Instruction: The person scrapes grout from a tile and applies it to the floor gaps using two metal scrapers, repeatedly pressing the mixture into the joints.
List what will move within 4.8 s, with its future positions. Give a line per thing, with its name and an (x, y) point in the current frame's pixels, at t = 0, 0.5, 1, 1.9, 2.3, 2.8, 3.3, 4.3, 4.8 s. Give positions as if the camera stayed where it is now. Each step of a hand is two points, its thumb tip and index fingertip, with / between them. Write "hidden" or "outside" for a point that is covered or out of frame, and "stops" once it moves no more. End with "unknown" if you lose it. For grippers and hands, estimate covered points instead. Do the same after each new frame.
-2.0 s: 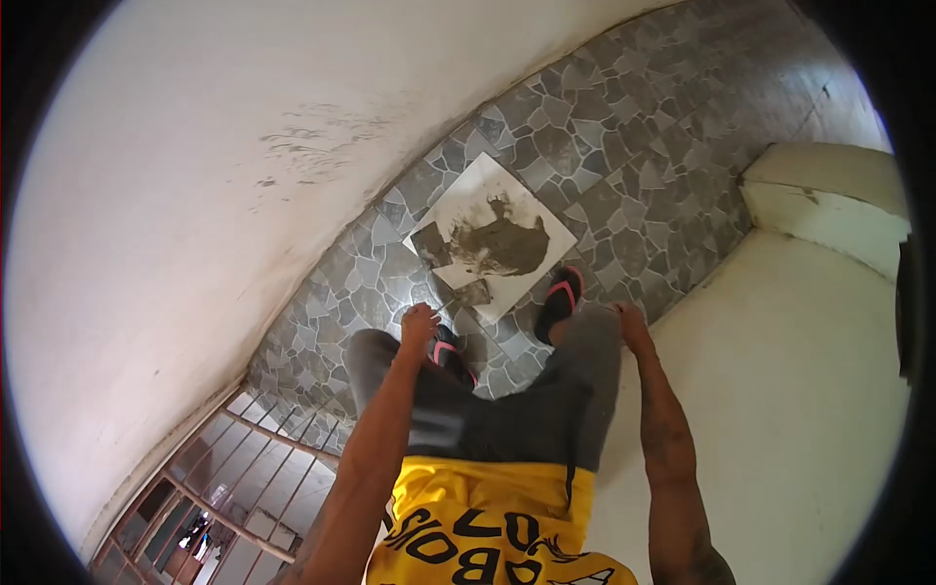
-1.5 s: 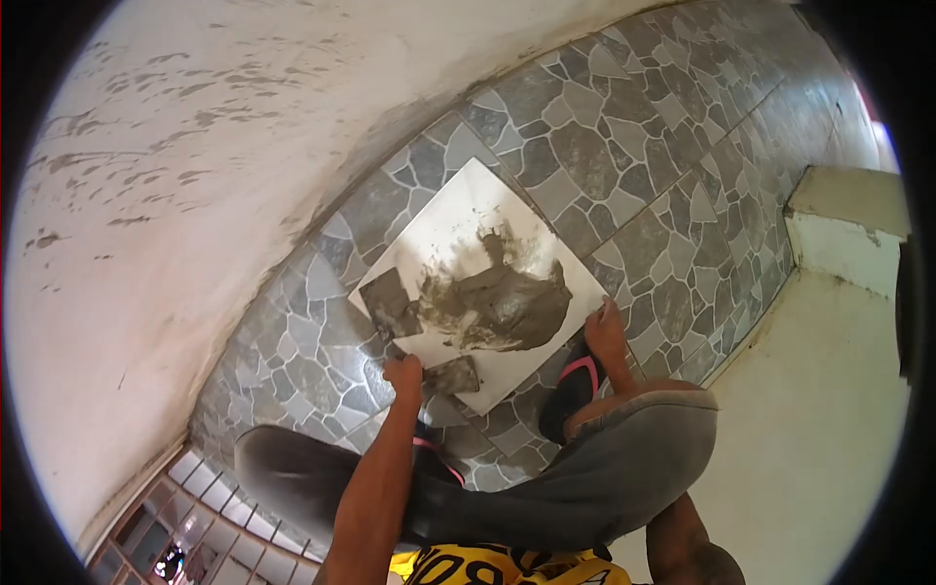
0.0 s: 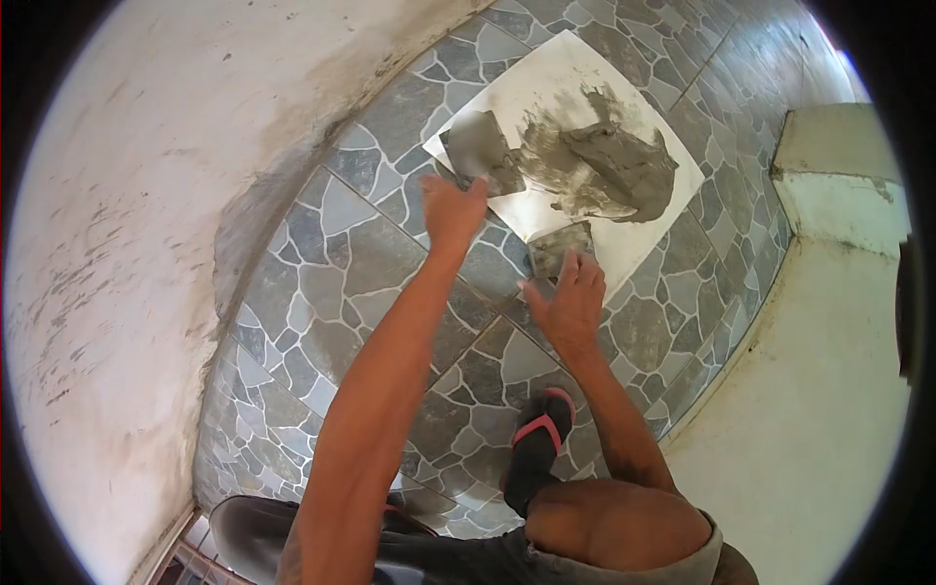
larger metal scraper: (481, 154) (484, 158) (332, 345) (364, 517) (370, 564) (383, 569) (296, 536) (287, 499) (278, 489)
smaller metal scraper: (562, 249) (590, 234) (472, 201) (252, 447) (219, 480) (205, 484) (190, 488) (236, 481) (250, 480)
left hand: (478, 179)/(438, 176) (486, 176)/(469, 166) (250, 467)/(250, 433) outside/(325, 579) outside outside outside (276, 570)/(273, 563) (265, 563)/(263, 556)
right hand: (528, 286)/(573, 248) (573, 271)/(593, 242) (548, 183)/(525, 164) (230, 544)/(232, 490) (211, 554)/(207, 513) (199, 549)/(193, 527) (191, 580)/(190, 566) (237, 557)/(238, 562) (235, 544)/(242, 556)

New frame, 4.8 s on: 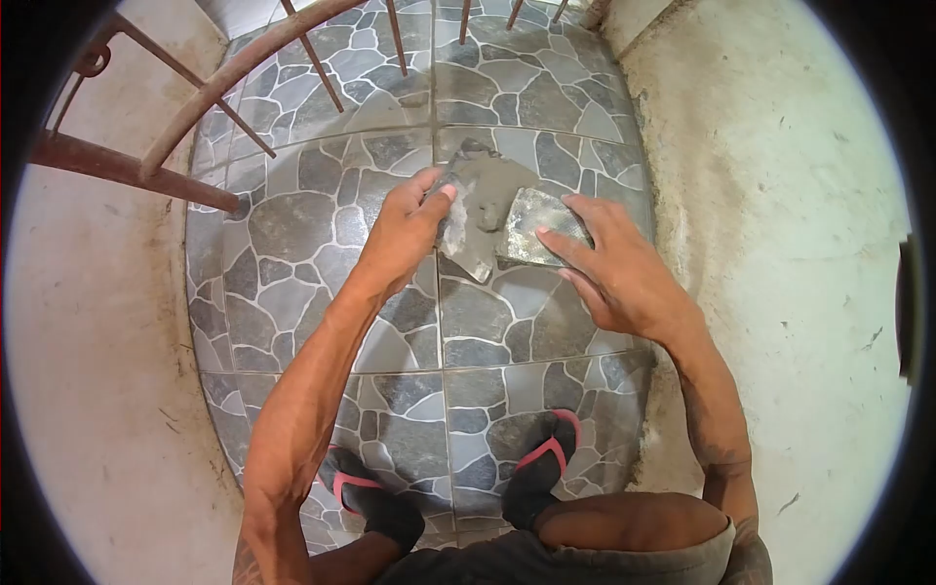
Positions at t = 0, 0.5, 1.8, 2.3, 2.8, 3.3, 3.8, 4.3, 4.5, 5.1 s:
larger metal scraper: (480, 208) (444, 221) (428, 243) (426, 243) (422, 239) (420, 238) (425, 231) (431, 236) (438, 234) (392, 241)
smaller metal scraper: (541, 228) (604, 239) (604, 154) (581, 142) (567, 146) (546, 145) (486, 220) (466, 246) (487, 238) (586, 130)
left hand: (453, 189)/(463, 177) (416, 211)/(426, 203) (399, 235)/(408, 227) (399, 235)/(409, 227) (394, 235)/(404, 225) (392, 233)/(402, 225) (397, 222)/(408, 212) (413, 227)/(425, 216) (412, 224)/(423, 213) (359, 233)/(372, 226)
right hand: (578, 272)/(548, 233) (631, 231)/(603, 231) (626, 172)/(615, 151) (597, 160)/(592, 150) (588, 159)/(584, 149) (560, 162)/(559, 151) (541, 244)/(490, 210) (537, 272)/(480, 246) (556, 268)/(498, 243) (598, 142)/(593, 123)

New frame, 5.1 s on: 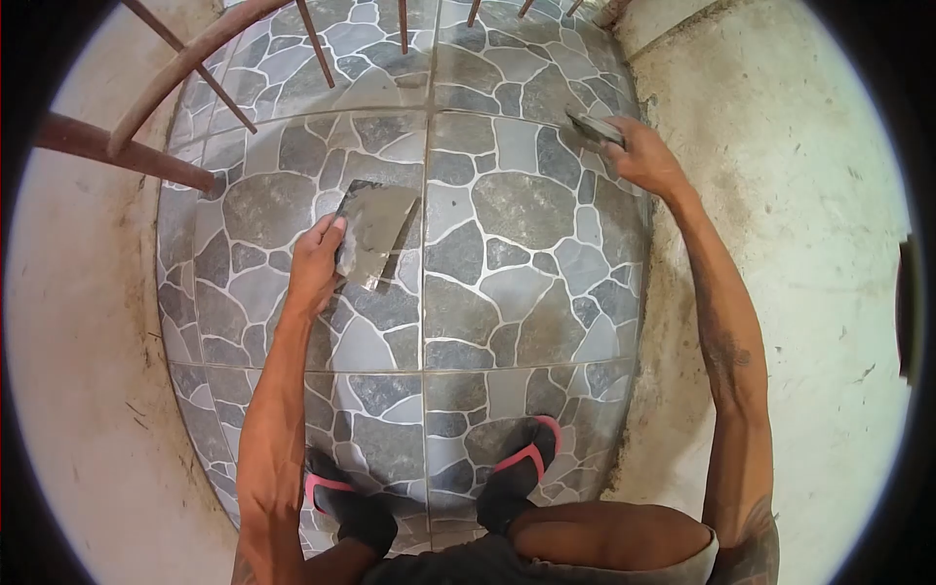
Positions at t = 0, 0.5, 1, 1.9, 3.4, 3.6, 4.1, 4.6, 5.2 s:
smaller metal scraper: (595, 130) (556, 114) (508, 134) (407, 248) (455, 125) (443, 104) (438, 126) (639, 151) (619, 109)
left hand: (341, 221)/(355, 214) (338, 222)/(352, 215) (340, 223)/(353, 216) (369, 218)/(383, 210) (345, 216)/(357, 210) stops
right hand: (607, 144)/(603, 123) (578, 139)/(573, 129) (517, 153)/(518, 143) (469, 273)/(422, 248) (468, 148)/(466, 142) (462, 131)/(461, 124) (459, 147)/(462, 134) (638, 139)/(648, 150) (624, 106)/(622, 109)

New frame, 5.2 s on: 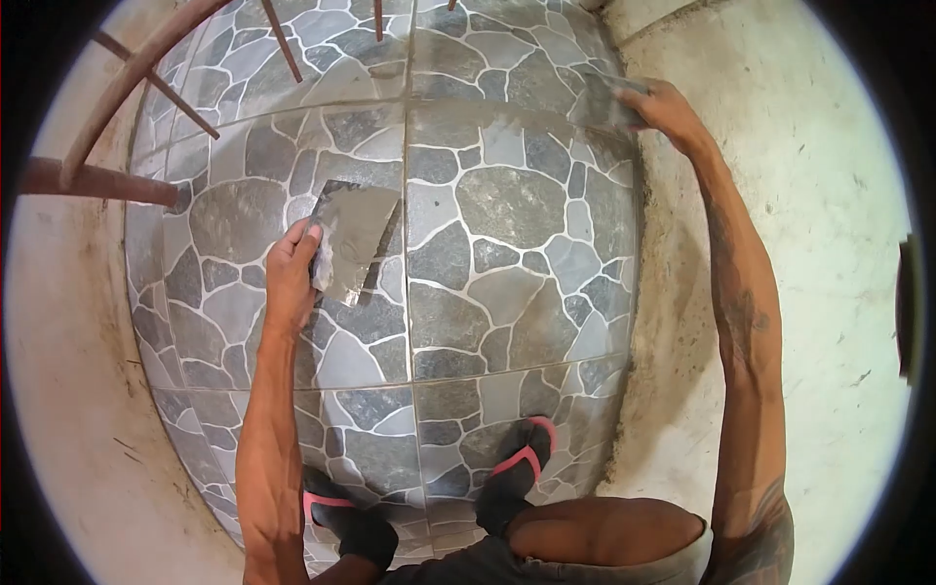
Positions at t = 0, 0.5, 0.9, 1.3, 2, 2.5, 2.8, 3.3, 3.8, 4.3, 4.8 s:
larger metal scraper: (352, 240) (353, 236) (353, 236) (353, 238) (350, 244) (323, 252) (304, 249) (299, 266) (437, 238) (472, 263) (467, 238)
smaller metal scraper: (614, 99) (610, 129) (622, 135) (636, 144) (619, 138) (516, 110) (387, 84) (398, 173) (503, 308) (547, 302) (642, 217)
left hand: (317, 228)/(329, 218) (316, 225)/(328, 213) (317, 225)/(330, 214) (316, 229)/(329, 217) (314, 230)/(329, 218) (281, 241)/(297, 228) (262, 238)/(279, 223) (267, 269)/(279, 252) (406, 242)/(422, 206) (436, 268)/(441, 226) (436, 242)/(437, 201)
right hand: (620, 96)/(617, 99) (626, 149)/(621, 124) (632, 163)/(627, 134) (635, 131)/(651, 145) (614, 121)/(631, 138) (507, 90)/(533, 101) (386, 91)/(411, 84) (407, 156)/(401, 143) (539, 352)/(511, 341) (574, 344)/(559, 329) (639, 232)/(640, 207)

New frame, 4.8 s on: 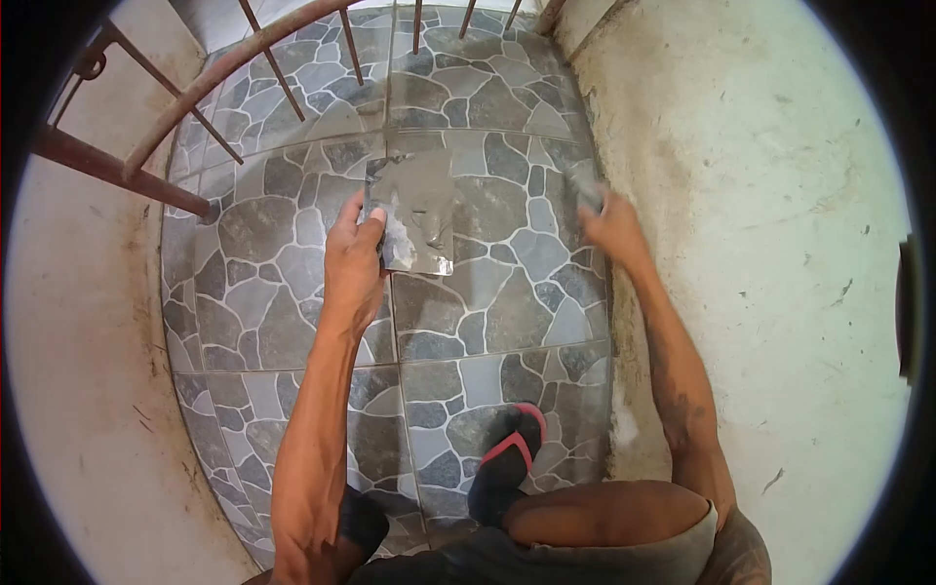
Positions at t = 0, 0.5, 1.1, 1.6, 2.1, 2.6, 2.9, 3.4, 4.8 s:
larger metal scraper: (411, 212) (352, 257) (312, 259) (292, 256) (293, 262) (313, 275) (319, 275) (316, 284) (303, 307)
smaller metal scraper: (588, 197) (550, 144) (531, 120) (355, 131) (347, 175) (330, 265) (343, 289) (424, 263) (385, 157)
left hand: (385, 213)/(390, 189) (326, 268)/(327, 245) (288, 269)/(288, 250) (265, 269)/(267, 245) (267, 277)/(271, 256) (284, 283)/(292, 258) (296, 283)/(301, 256) (287, 293)/(287, 266) (283, 317)/(284, 296)
right hand: (585, 210)/(588, 191) (554, 143)/(560, 146) (535, 123)/(547, 123) (354, 145)/(366, 133) (347, 153)/(355, 154) (369, 281)/(324, 240) (398, 311)/(330, 288) (438, 280)/(424, 248) (408, 173)/(385, 151)

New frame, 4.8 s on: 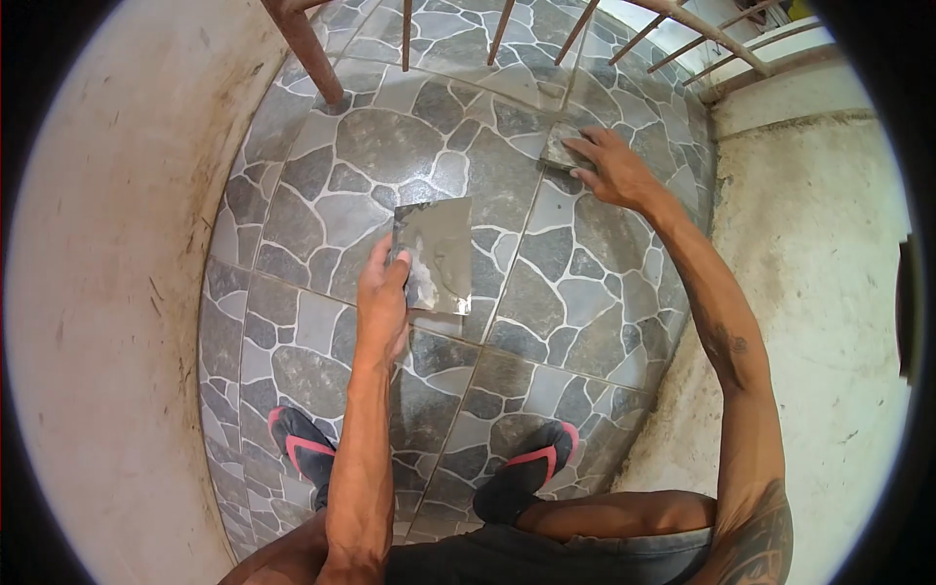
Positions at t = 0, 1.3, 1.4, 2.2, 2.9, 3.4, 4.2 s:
larger metal scraper: (433, 254) (453, 253) (455, 255) (472, 218) (445, 234) (451, 195) (406, 239)
smaller metal scraper: (565, 148) (549, 169) (561, 175) (522, 243) (579, 102) (562, 96) (558, 248)
left hand: (408, 257)/(411, 232) (423, 251)/(428, 226) (424, 249)/(426, 224) (446, 231)/(452, 204) (414, 235)/(419, 211) (422, 194)/(430, 179) (378, 244)/(382, 219)
right hand: (579, 174)/(567, 142) (567, 195)/(554, 174) (580, 197)/(573, 177) (570, 291)/(537, 246) (591, 106)/(592, 93) (570, 107)/(560, 91) (567, 240)/(551, 223)

